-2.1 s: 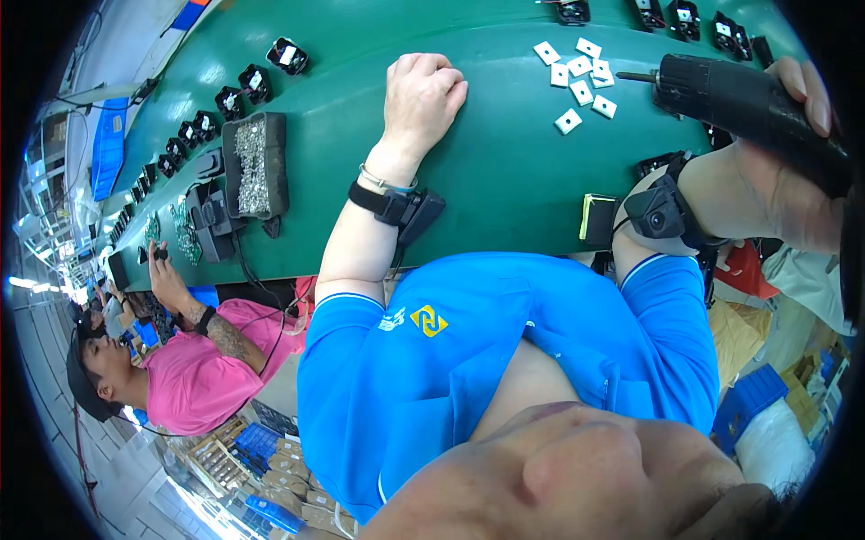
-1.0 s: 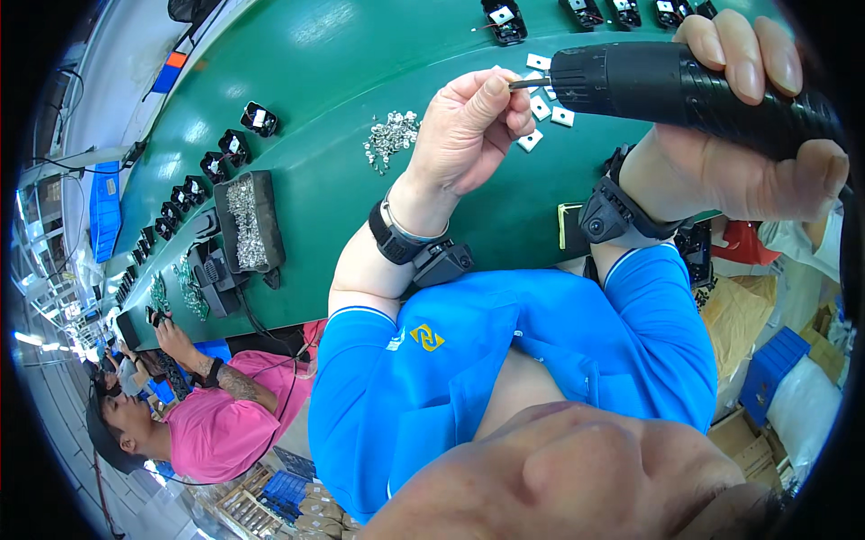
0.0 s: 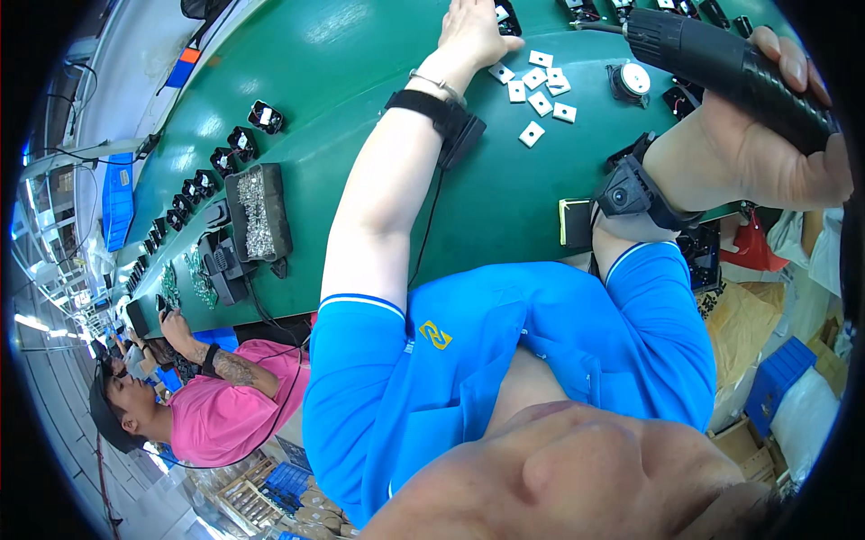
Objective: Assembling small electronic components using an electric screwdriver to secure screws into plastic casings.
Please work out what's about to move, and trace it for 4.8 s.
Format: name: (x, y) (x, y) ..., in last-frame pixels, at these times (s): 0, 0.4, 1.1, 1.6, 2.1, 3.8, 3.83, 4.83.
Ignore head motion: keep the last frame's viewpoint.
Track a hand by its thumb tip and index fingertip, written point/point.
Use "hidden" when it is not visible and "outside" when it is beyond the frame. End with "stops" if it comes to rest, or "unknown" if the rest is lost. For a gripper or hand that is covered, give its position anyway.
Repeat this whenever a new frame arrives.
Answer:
black electric screwdriver: hidden hidden (640, 61) (632, 57) (626, 56) (666, 62) (667, 63) (642, 83)
black plastic casing with metal plate: (506, 19) (516, 18) (474, 94) (472, 97) (466, 99) (300, 91) stops
left hand: (509, 41)/outside (518, 41)/outside (512, 129)/(448, 34) (517, 131)/(461, 36) (516, 131)/(465, 36) (429, 117)/(427, 107) (429, 117)/(427, 107) (464, 98)/(493, 85)

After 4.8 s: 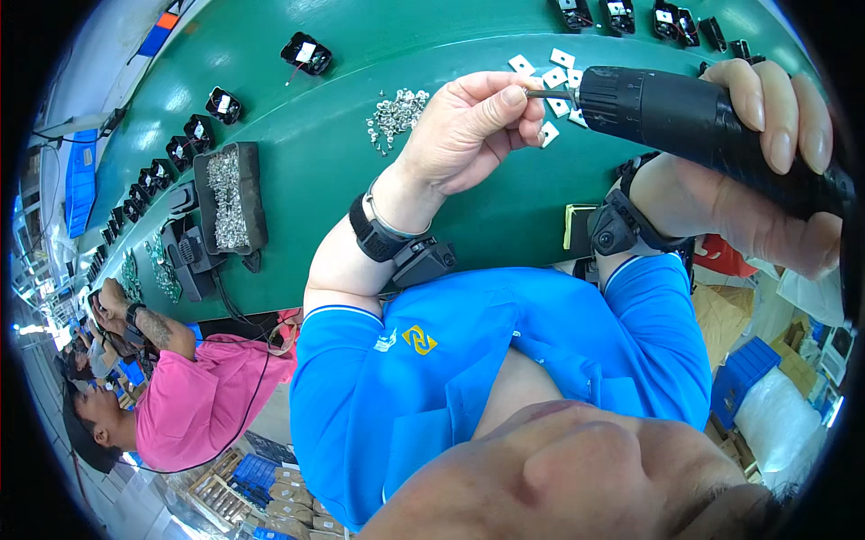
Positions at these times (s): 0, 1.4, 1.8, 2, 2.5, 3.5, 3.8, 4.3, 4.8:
black electric screwdriver: (703, 121) (767, 123) (765, 124) (750, 123) (711, 106) (699, 102) (697, 106) (705, 112) (708, 127)
black plastic casing with metal plate: (573, 13) (566, 12) (587, 19) (569, 56) (543, 82) (544, 90) (541, 95) (537, 102) (504, 89)
left hand: (507, 91)/(538, 82) (557, 25)/outside (573, 38)/outside (555, 97)/(537, 1) (544, 131)/(508, 14) (546, 127)/(530, 19) (544, 132)/(532, 22) (536, 138)/(540, 36) (506, 109)/(508, 20)

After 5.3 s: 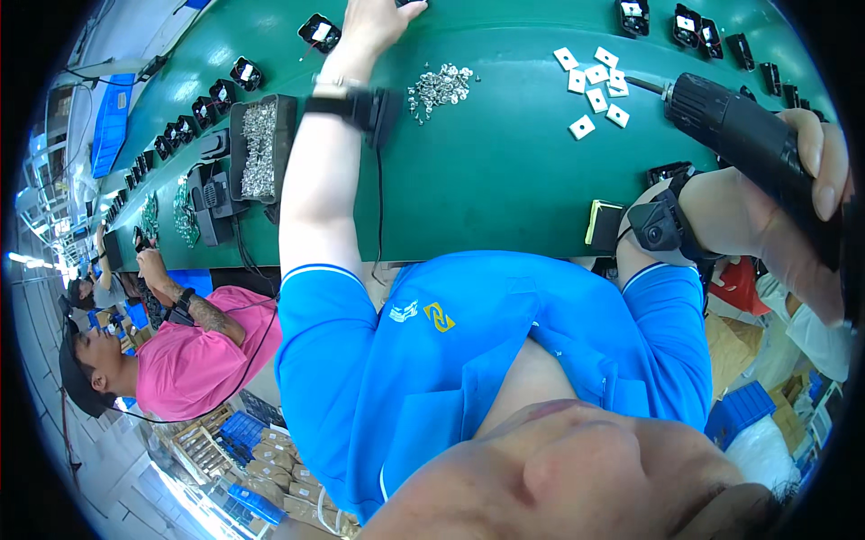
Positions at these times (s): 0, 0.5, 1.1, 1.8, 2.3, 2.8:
black electric screwdriver: (752, 139) (749, 137) (744, 144) (733, 138) (731, 137) (755, 151)
left hand: (421, 13)/outside (473, 80)/(475, 73) (538, 86)/(558, 89) (553, 63)/(578, 95) (556, 63)/(580, 106) (547, 36)/(582, 38)

